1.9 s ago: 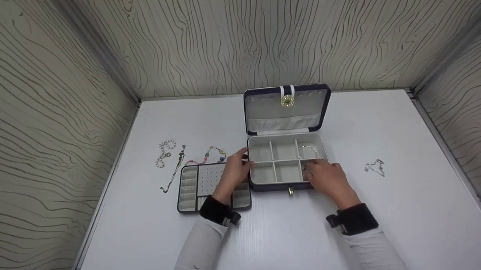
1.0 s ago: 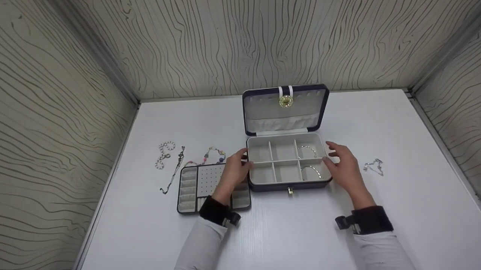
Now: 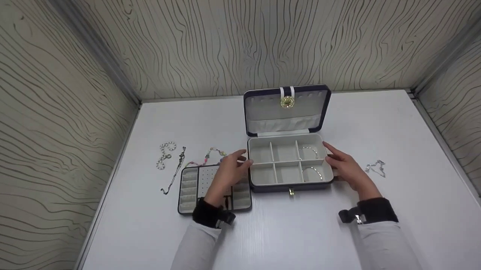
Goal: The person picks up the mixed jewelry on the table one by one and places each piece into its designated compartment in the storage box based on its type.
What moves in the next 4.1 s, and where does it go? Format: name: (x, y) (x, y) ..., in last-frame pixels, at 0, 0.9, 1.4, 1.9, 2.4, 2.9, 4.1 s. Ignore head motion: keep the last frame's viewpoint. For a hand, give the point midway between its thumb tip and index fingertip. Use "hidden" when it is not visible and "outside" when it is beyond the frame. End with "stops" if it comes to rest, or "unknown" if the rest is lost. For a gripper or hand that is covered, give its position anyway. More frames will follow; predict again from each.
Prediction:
colorful beaded bracelet: (210, 157) (210, 157) (215, 156) (214, 155) (211, 150) (211, 136) (287, 149)
left hand: (254, 161) (211, 159) (211, 167) (209, 162) (204, 146) (210, 128) (293, 135)

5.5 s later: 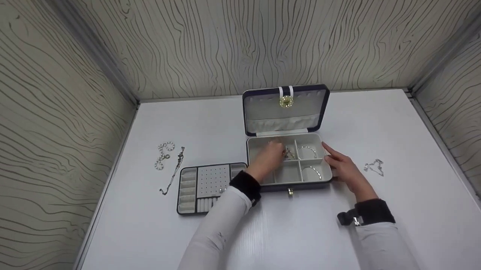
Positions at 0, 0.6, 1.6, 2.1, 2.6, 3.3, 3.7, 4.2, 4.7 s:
left hand: (288, 162) (288, 169) (262, 173) (209, 161) (184, 167) (174, 173) (173, 177) (170, 175) (168, 162)

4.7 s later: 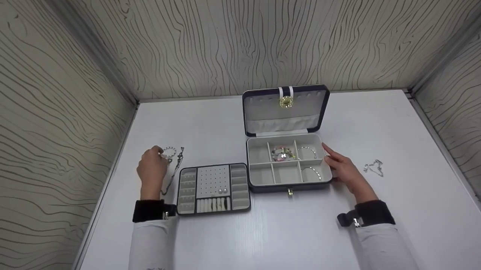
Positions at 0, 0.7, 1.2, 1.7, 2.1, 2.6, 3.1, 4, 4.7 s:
pearl strand with gold charm: (168, 154) (162, 142) (189, 143) (232, 148) (257, 148) (286, 165) (285, 174) (287, 175) (288, 177)
left hand: (168, 162) (159, 137) (184, 133) (230, 137) (264, 141) (296, 158) (296, 169) (290, 177) (290, 184)

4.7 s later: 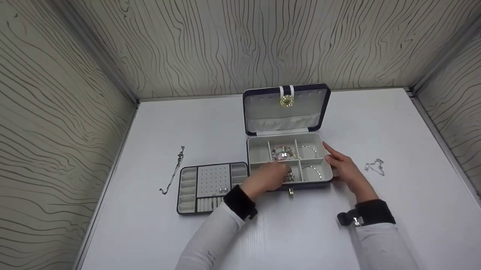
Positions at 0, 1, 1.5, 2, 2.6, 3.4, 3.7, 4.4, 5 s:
left hand: (291, 183) (245, 162) (197, 153) (177, 170) (177, 187) (173, 189) (178, 186) stops

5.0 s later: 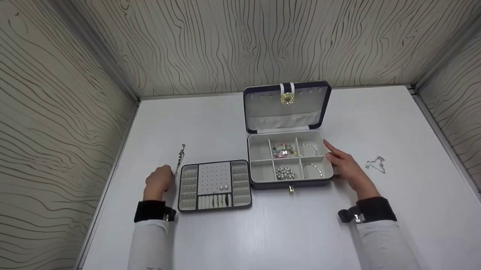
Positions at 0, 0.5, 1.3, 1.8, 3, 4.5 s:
thin dark chain necklace: (179, 162) (178, 162) (179, 162) (180, 160) (179, 158) (167, 144)
left hand: (177, 186) (176, 176) (181, 175) (182, 178) (175, 156) (162, 125)

